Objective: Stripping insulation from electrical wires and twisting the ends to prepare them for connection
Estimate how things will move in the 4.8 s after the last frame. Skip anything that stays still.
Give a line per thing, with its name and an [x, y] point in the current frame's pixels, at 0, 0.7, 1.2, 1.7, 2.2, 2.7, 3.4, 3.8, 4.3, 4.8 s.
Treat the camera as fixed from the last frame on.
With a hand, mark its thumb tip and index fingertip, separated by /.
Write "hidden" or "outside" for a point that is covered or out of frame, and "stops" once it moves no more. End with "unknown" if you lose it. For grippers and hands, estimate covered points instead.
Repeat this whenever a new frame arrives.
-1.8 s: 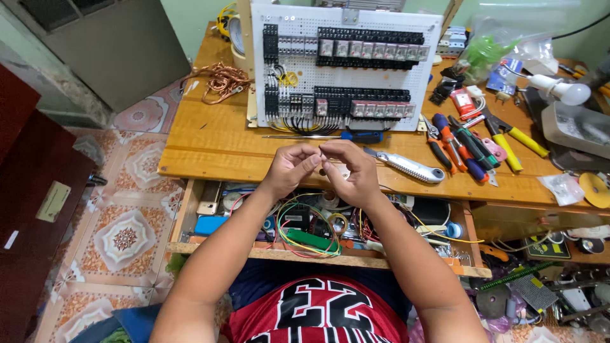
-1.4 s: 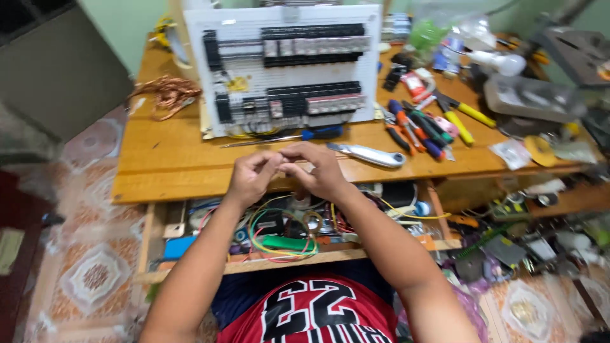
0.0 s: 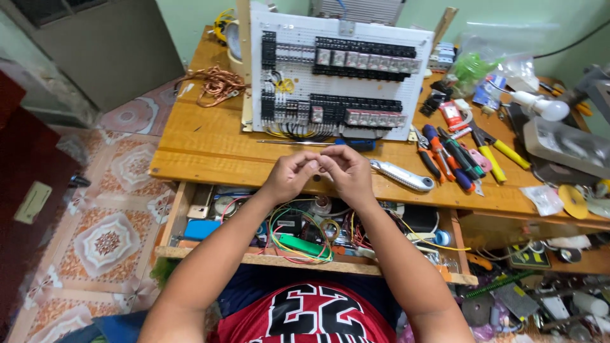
thin copper wire with black insulation: [319, 159] [321, 163] [322, 165] [317, 159] [323, 161] [332, 160] [317, 166] [319, 162] [320, 160] [326, 161]
left hand: [319, 163]/[328, 159] [330, 169]/[324, 166] [330, 173]/[323, 169] [316, 158]/[321, 160] [320, 160]/[333, 156] [325, 169]/[339, 158] [321, 166]/[324, 164] [320, 167]/[323, 168] [323, 162]/[331, 161] [322, 162]/[331, 166]
right hand: [324, 157]/[324, 149] [329, 153]/[325, 159] [328, 154]/[325, 159] [322, 157]/[323, 149] [327, 153]/[326, 157] [338, 150]/[334, 155] [320, 161]/[320, 162] [322, 157]/[323, 157] [321, 155]/[324, 156] [335, 152]/[331, 156]

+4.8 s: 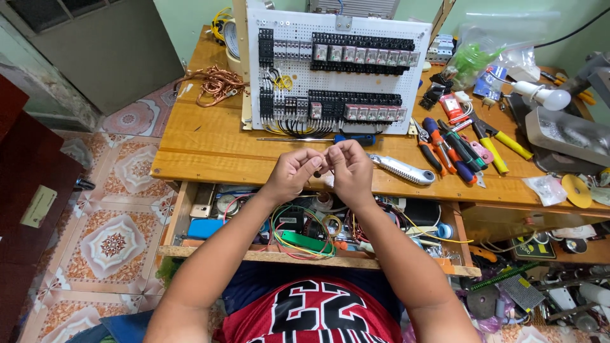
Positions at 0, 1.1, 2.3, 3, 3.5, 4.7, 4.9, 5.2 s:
thin copper wire with black insulation: [326, 156] [322, 154] [316, 150] [331, 158] [343, 163] [354, 164] [352, 164] [347, 163]
left hand: [322, 157]/[330, 161] [321, 156]/[336, 154] [321, 156]/[327, 153] [322, 165]/[325, 168] [340, 156]/[343, 151] [342, 161]/[348, 157] [343, 160]/[349, 157] [339, 155]/[342, 151]
right hand: [334, 146]/[330, 151] [322, 150]/[325, 150] [313, 139]/[314, 136] [247, 134]/[246, 133] [347, 154]/[343, 154] [362, 150]/[359, 149] [359, 152]/[358, 150] [356, 158]/[355, 154]

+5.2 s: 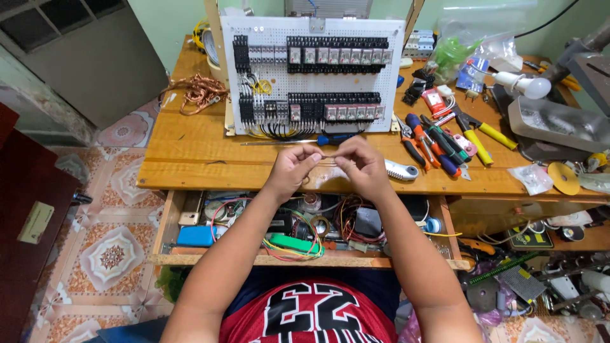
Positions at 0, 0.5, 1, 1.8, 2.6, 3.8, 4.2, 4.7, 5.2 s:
thin copper wire with black insulation: [328, 163] [329, 166] [331, 162] [340, 164] [325, 161] [333, 160] [331, 160] [325, 163] [321, 164]
left hand: [320, 155]/[324, 151] [327, 162]/[325, 159] [327, 162]/[324, 162] [338, 175]/[339, 176] [320, 155]/[321, 156] [334, 166]/[329, 173] [330, 161]/[327, 165] [325, 157]/[323, 157] [321, 157]/[324, 162]
right hand: [335, 157]/[333, 154] [332, 164]/[327, 156] [334, 157]/[332, 155] [345, 142]/[343, 148] [331, 155]/[326, 151] [334, 151]/[331, 156] [334, 154]/[332, 148] [325, 167]/[322, 161] [322, 163]/[321, 158]

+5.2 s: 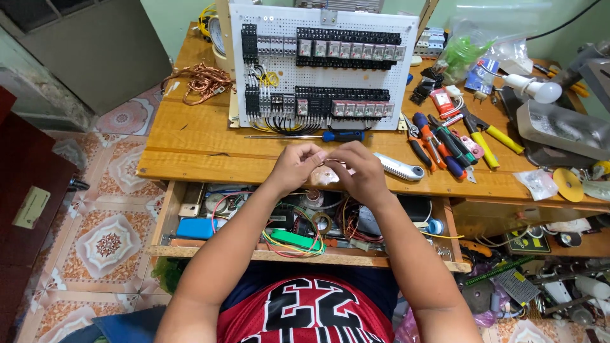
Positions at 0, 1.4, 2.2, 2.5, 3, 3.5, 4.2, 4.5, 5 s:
thin copper wire with black insulation: [326, 162] [342, 161] [344, 158] [341, 158] [342, 162] [345, 162] [338, 160] [331, 159] [326, 169]
left hand: [326, 155]/[329, 160] [340, 166]/[335, 172] [336, 159]/[342, 157] [331, 156]/[337, 154] [339, 167]/[338, 169] [345, 172]/[338, 179] [328, 155]/[328, 155] [325, 150]/[326, 148] [324, 163]/[326, 165]
right hand: [326, 161]/[326, 156] [348, 143]/[344, 150] [356, 141]/[352, 147] [347, 148]/[343, 138] [342, 150]/[341, 157] [350, 140]/[348, 152] [348, 150]/[346, 140] [340, 154]/[336, 147] [332, 170]/[333, 168]

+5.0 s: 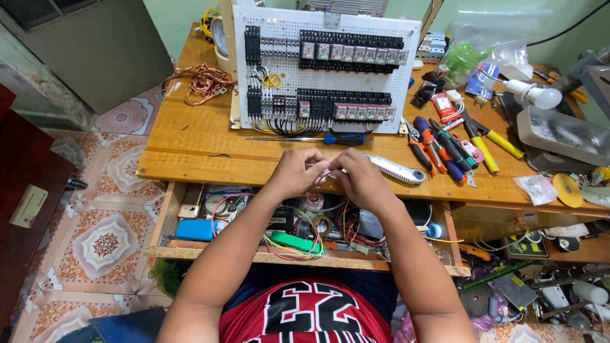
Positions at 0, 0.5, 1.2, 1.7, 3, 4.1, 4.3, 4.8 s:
thin copper wire with black insulation: [328, 171] [323, 172] [328, 169] [347, 151] [355, 174] [354, 190] [346, 169] [324, 182]
left hand: [325, 165]/[328, 167] [323, 165]/[325, 172] [323, 163]/[320, 173] [344, 156]/[338, 169] [349, 199]/[335, 203] [362, 179]/[362, 177] [360, 190]/[357, 182] [322, 185]/[326, 184]
right hand: [333, 173]/[335, 170] [334, 176]/[327, 181] [330, 171]/[326, 171] [347, 157]/[348, 159] [365, 137]/[362, 142] [344, 154]/[347, 153] [339, 160]/[344, 157] [324, 177]/[325, 176]

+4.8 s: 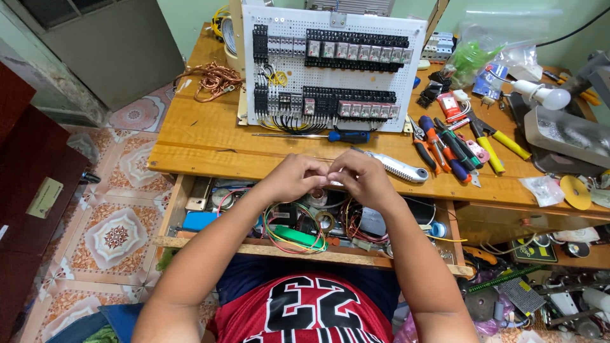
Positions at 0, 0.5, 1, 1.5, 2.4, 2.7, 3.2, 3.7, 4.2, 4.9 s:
thin copper wire with black insulation: [330, 178] [312, 186] [317, 179] [319, 176] [347, 175] [354, 184] [325, 160] [322, 171] [330, 171] [339, 165]
left hand: [327, 181]/[331, 181] [305, 191]/[304, 190] [315, 183]/[316, 181] [320, 171]/[319, 179] [346, 195]/[332, 202] [352, 212]/[335, 217] [320, 173]/[304, 182] [311, 163]/[310, 168] [337, 179]/[333, 166] [342, 172]/[334, 186]
right hand: [329, 174]/[330, 172] [314, 187]/[315, 184] [320, 179]/[319, 171] [320, 174]/[319, 172] [350, 151]/[349, 157] [362, 146]/[360, 149] [340, 171]/[338, 151] [328, 178]/[328, 173] [334, 173]/[328, 169] [342, 158]/[341, 164]

